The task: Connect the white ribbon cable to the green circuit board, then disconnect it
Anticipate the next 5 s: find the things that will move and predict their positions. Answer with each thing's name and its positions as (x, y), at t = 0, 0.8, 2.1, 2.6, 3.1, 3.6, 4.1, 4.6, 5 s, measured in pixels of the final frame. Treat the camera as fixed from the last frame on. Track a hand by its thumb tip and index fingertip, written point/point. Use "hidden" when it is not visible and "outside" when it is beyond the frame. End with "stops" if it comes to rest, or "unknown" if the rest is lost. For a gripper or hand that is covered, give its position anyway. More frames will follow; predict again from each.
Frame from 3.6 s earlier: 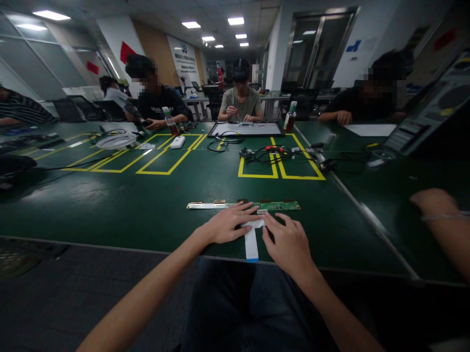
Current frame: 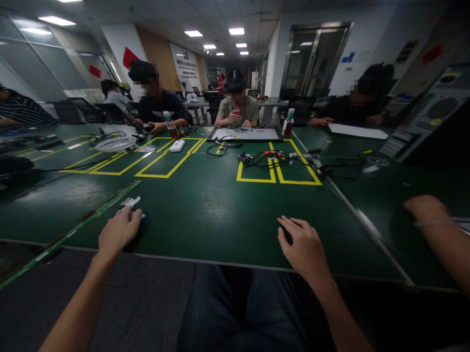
long green circuit board: (88, 220) (88, 220) hidden (244, 210) (247, 212) (245, 212) (244, 210) stops
white ribbon cable: (131, 208) (247, 240) stops
left hand: (140, 209)/(134, 210) (244, 264)/(260, 240) unknown
right hand: (282, 230)/(277, 219) (283, 230)/(277, 220) (281, 230)/(277, 219) (282, 229)/(277, 220) (266, 239)/(258, 226) (267, 236)/(258, 227) (268, 236)/(259, 223) stops

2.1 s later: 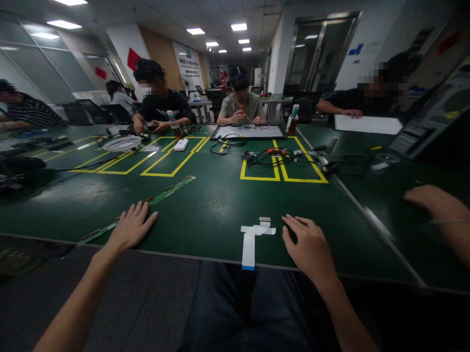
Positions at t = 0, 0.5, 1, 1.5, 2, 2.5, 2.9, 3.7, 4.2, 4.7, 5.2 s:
right hand: (286, 229)/(282, 218) (287, 228)/(282, 218) (271, 237)/(262, 224) (272, 235)/(262, 225) (273, 235)/(263, 222) (273, 235)/(264, 221) (273, 235)/(264, 221) (273, 234)/(264, 221) (273, 233)/(265, 222) (273, 233)/(265, 221) (281, 230)/(274, 221)

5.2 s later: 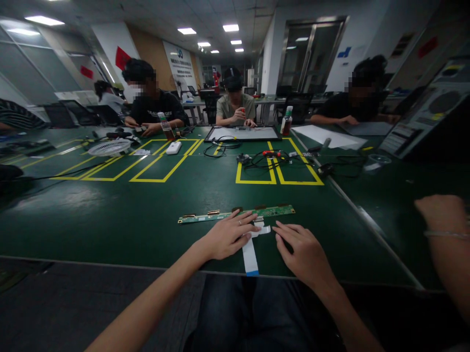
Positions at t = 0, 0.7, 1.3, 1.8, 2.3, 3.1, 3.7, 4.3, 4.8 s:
long green circuit board: (238, 214) (83, 235) (78, 231) (77, 233) (76, 233) (76, 233) (76, 233) (104, 224) (116, 221)
white ribbon cable: (249, 244) (127, 216) (123, 215) (129, 216) (163, 224) (238, 243) (244, 248) stops
left hand: (249, 236)/(260, 230) (121, 212)/(124, 208) (117, 210)/(107, 207) (123, 212)/(114, 203) unknown

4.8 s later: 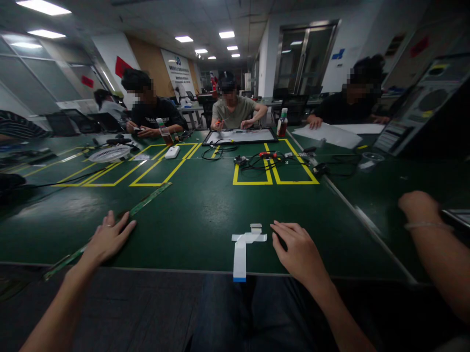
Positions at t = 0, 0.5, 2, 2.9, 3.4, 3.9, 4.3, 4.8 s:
long green circuit board: (116, 225) (230, 210) (237, 217) stops
left hand: (139, 220)/(137, 212) (225, 223)/(231, 209) (246, 237)/(254, 221) stops
right hand: (276, 235)/(270, 225) (276, 235)/(269, 225) (263, 246)/(251, 232) (262, 245)/(252, 232) (262, 243)/(253, 229) stops

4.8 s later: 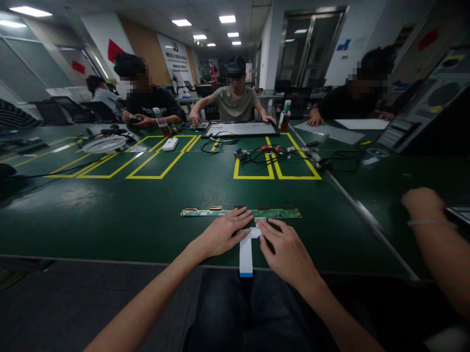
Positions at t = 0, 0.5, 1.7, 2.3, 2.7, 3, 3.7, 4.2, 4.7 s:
long green circuit board: (241, 212) (241, 212) (240, 212) (241, 213) (240, 212) (233, 211) (85, 226) (76, 227) (77, 225)
white ribbon cable: (246, 243) (247, 243) (247, 245) (248, 245) (247, 244) (246, 239) (125, 212) (119, 213) (123, 215)
left hand: (250, 232)/(257, 217) (251, 239)/(257, 216) (248, 240)/(258, 230) (248, 240)/(261, 228) (249, 240)/(262, 227) (246, 236)/(258, 222) (121, 212)/(122, 204) (111, 211)/(104, 199) (114, 214)/(106, 204)
right hand: (265, 237)/(256, 222) (265, 237)/(256, 222) (265, 236)/(257, 222) (265, 236)/(257, 221) (265, 237)/(258, 221) (275, 235)/(267, 225) stops

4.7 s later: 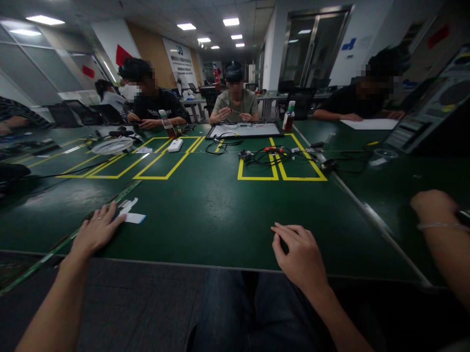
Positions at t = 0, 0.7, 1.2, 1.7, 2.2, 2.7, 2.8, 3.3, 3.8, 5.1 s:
long green circuit board: (87, 224) (84, 225) (84, 225) (84, 225) (84, 225) (108, 216) (125, 213) (225, 202) (251, 211) (245, 214)
white ribbon cable: (130, 215) (143, 208) (231, 228) (258, 240) (256, 240) (257, 239) (256, 239) (255, 240) (254, 241) (253, 247)
left hand: (121, 213)/(114, 204) (161, 206)/(149, 208) (233, 249)/(243, 224) (260, 256)/(267, 228) (135, 213)/(114, 207) (133, 211)/(131, 205) (143, 210)/(141, 203) (230, 217)/(232, 202) (246, 222)/(252, 213) (253, 235)/(263, 217)

